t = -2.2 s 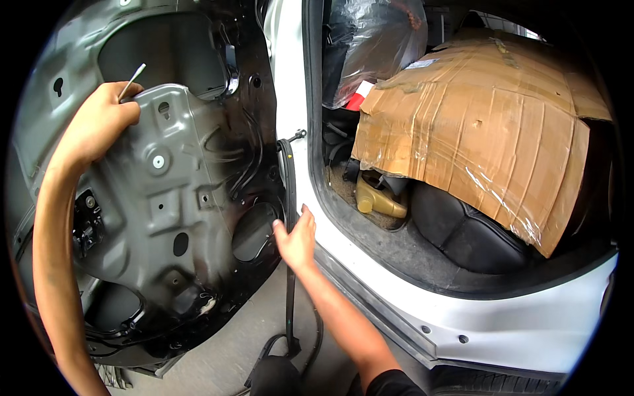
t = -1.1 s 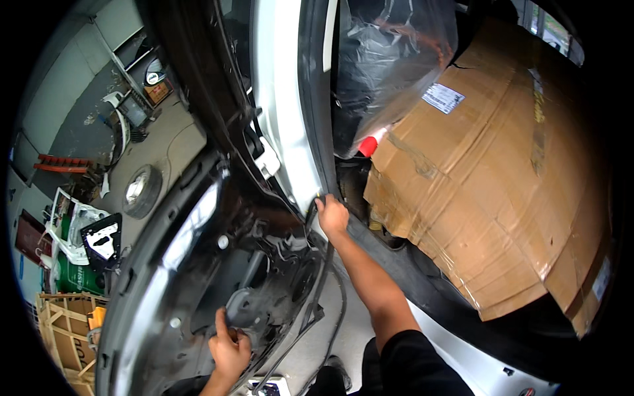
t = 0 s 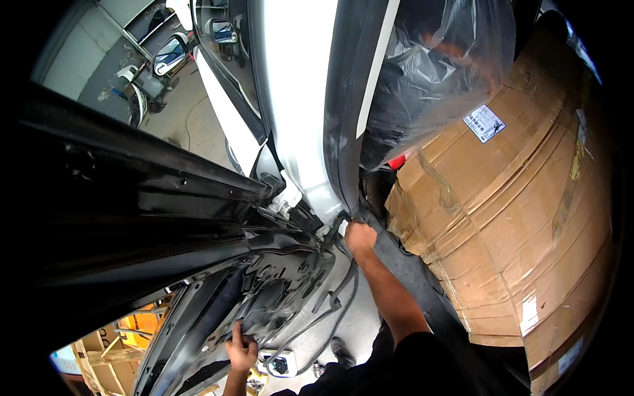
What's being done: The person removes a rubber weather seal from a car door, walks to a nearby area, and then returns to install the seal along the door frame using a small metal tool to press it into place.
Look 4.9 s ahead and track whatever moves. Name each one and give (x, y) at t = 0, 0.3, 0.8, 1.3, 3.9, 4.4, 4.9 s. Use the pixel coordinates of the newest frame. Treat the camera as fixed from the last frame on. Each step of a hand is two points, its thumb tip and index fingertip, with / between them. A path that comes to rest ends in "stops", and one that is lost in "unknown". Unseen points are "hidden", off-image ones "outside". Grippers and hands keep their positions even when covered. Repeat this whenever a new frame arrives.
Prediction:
black rubber weather seal: (339, 295) (339, 291) (328, 288) (343, 307) outside outside outside
black car door: (223, 287) (222, 286) (219, 287) (220, 294) (222, 349) (222, 349) (239, 325)
right hand: (347, 225)/(352, 226) (342, 217)/(351, 219) (341, 210)/(340, 212) (356, 278)/(361, 284) (328, 308)/(330, 301) (321, 330)/(322, 324) (327, 343)/(328, 337)

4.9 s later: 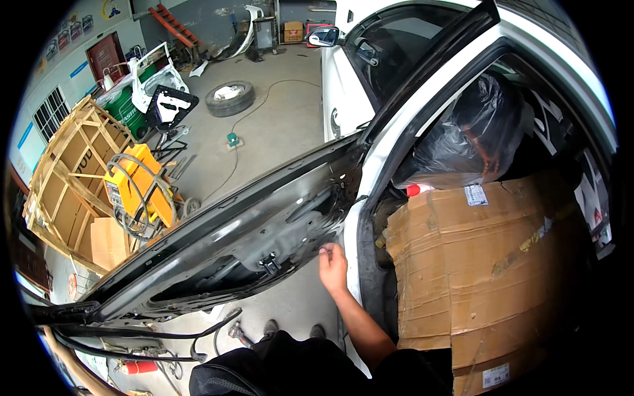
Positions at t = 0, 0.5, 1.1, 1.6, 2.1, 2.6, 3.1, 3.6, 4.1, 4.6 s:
black rubber weather seal: (144, 336) (170, 382) (163, 386) (96, 390) outside outside outside outside outside outside
black car door: (236, 228) (252, 258) (245, 265) outside outside outside outside outside outside (140, 359)
right hand: (322, 250)/(325, 248) (321, 237)/(321, 238) (296, 264)/(299, 261) unknown

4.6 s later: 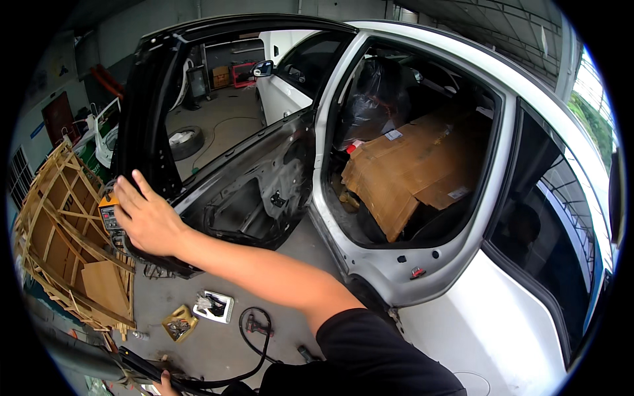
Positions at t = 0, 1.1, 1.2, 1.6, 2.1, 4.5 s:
black rubber weather seal: (213, 384) (191, 368) (190, 366) (199, 370) (187, 355) (165, 126)
black car door: (238, 173) (241, 185) (248, 190) (310, 209) (369, 200) (300, 122)
right hand: (131, 232)/(121, 206) (126, 197)/(131, 185) (141, 200)/(151, 191) (295, 231)/(308, 201) (471, 176)/(459, 174) (168, 176)/(169, 176)

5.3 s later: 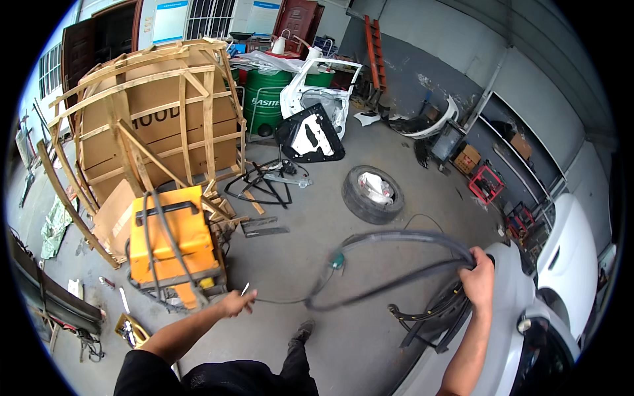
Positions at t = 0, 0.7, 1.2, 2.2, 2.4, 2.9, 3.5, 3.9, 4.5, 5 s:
black rubber weather seal: (421, 267) (396, 166) (368, 118) (347, 73) (347, 60) (338, 63) (341, 62) (335, 71) (321, 91) (325, 92)
small blue-handled screwdriver: (244, 291) hidden hidden hidden hidden (316, 106) (324, 118) (329, 126) (341, 143) (346, 152)
left hand: (254, 289)/(251, 303) (255, 264)/(248, 269) (343, 126)/(337, 124) (349, 96)/(345, 95) (327, 84)/(316, 81) (320, 104)/(315, 107) (325, 122)/(324, 124) (330, 124)/(331, 127) (342, 141)/(342, 145) (347, 150)/(348, 153)
right hand: (462, 266)/(466, 257) (428, 134)/(428, 133) (377, 90)/(380, 89) (353, 49)/(351, 45) (360, 31)/(359, 30) (353, 31)/(352, 32) (343, 41)/(345, 42) (339, 46)/(339, 46) (327, 66)/(326, 67) (332, 57)/(333, 55)

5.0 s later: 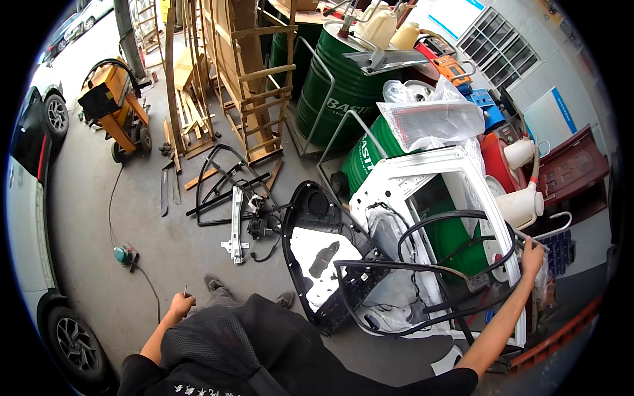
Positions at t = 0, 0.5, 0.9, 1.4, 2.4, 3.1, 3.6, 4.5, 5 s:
black rubber weather seal: (441, 269) (417, 256) hidden hidden hidden hidden hidden hidden hidden
small blue-handled screwdriver: (185, 293) hidden hidden hidden (39, 157) (37, 116) (31, 121) (29, 115) hidden
left hand: (193, 299)/(193, 301) (143, 295)/(147, 301) (131, 312)/(137, 319) (100, 274)/(106, 281) (33, 158)/(39, 157) (37, 112)/(41, 114) (32, 117)/(35, 116) (28, 127)/(32, 126) unknown
right hand: (531, 237)/(539, 240) (266, 271)/(275, 266) (213, 223)/(224, 227) (118, 185)/(128, 182) (46, 142)/(48, 144) unknown

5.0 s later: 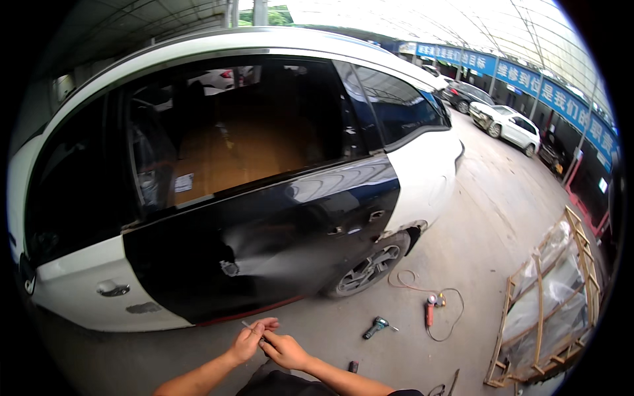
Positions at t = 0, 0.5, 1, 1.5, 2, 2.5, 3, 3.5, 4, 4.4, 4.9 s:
black car door: (263, 226) (263, 226) (263, 226) (279, 221) (323, 257) (342, 322) (377, 321) (355, 385) (435, 353) (449, 348) (449, 348)
small blue-handled screwdriver: (254, 332) (388, 288) (404, 257) (418, 229) (428, 203) hidden hidden hidden hidden hidden (606, 262)
left hand: (259, 323)/(275, 322) (298, 244)/(300, 238) (329, 231)/(330, 224) (336, 177)/(326, 166) (368, 208)/(358, 204) (469, 278)/(435, 289) (502, 323)/(534, 329) unknown
right hand: (261, 343)/(261, 339) (367, 284)/(360, 278) (382, 234)/(377, 228) (405, 229)/(401, 229) (422, 211)/(418, 210) (455, 291)/(446, 294) (445, 339)/(438, 347) (429, 256)/(417, 259) unknown

